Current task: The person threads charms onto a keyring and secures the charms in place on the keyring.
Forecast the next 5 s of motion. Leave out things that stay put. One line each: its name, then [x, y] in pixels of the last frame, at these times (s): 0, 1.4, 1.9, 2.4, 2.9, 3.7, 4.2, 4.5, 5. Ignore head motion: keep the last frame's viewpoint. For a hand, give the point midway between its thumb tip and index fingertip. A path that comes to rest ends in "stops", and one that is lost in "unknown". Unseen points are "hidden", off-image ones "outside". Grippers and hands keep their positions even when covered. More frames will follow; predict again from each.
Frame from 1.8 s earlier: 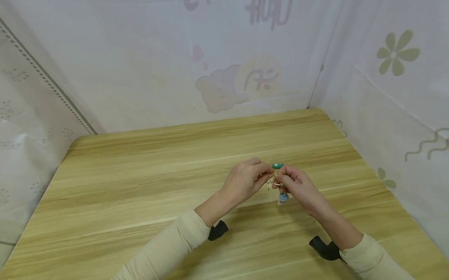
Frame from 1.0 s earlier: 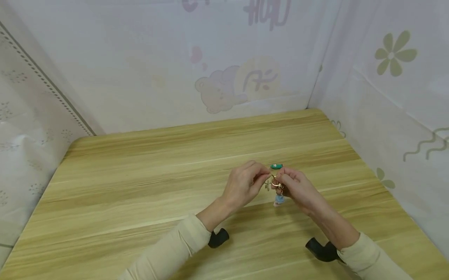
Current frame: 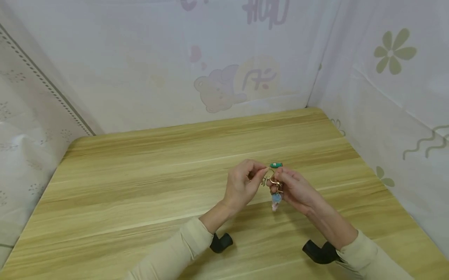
left hand: [262, 172] [259, 178] [259, 179] [258, 181] [258, 187] [256, 192] [254, 193] stops
right hand: [270, 177] [272, 179] [273, 180] [273, 182] [273, 195] [274, 200] stops

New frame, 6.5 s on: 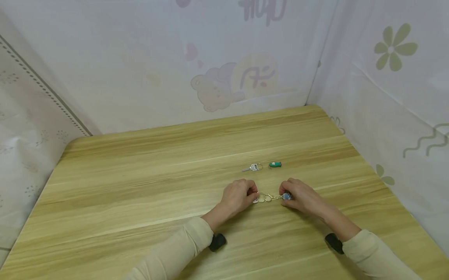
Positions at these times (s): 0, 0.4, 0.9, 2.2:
left hand: [252, 197] [251, 197] [250, 196] [248, 167]
right hand: [277, 201] [277, 201] [277, 201] [266, 168]

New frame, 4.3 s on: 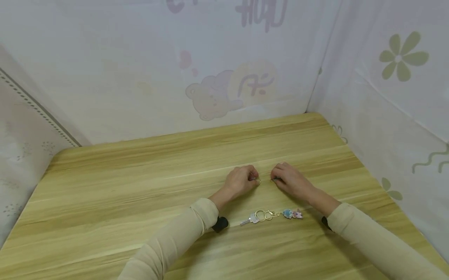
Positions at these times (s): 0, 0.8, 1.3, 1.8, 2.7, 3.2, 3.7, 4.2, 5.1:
silver key on small ring: [255, 180] [254, 184] [260, 182] [262, 182] [264, 182] [264, 182] stops
small green charm: [274, 179] [273, 184] [273, 188] [271, 189] [272, 191] [274, 189] stops
left hand: [253, 182] [252, 182] [255, 180] [257, 180] [258, 180] [258, 179] [257, 179] [257, 177] [261, 177]

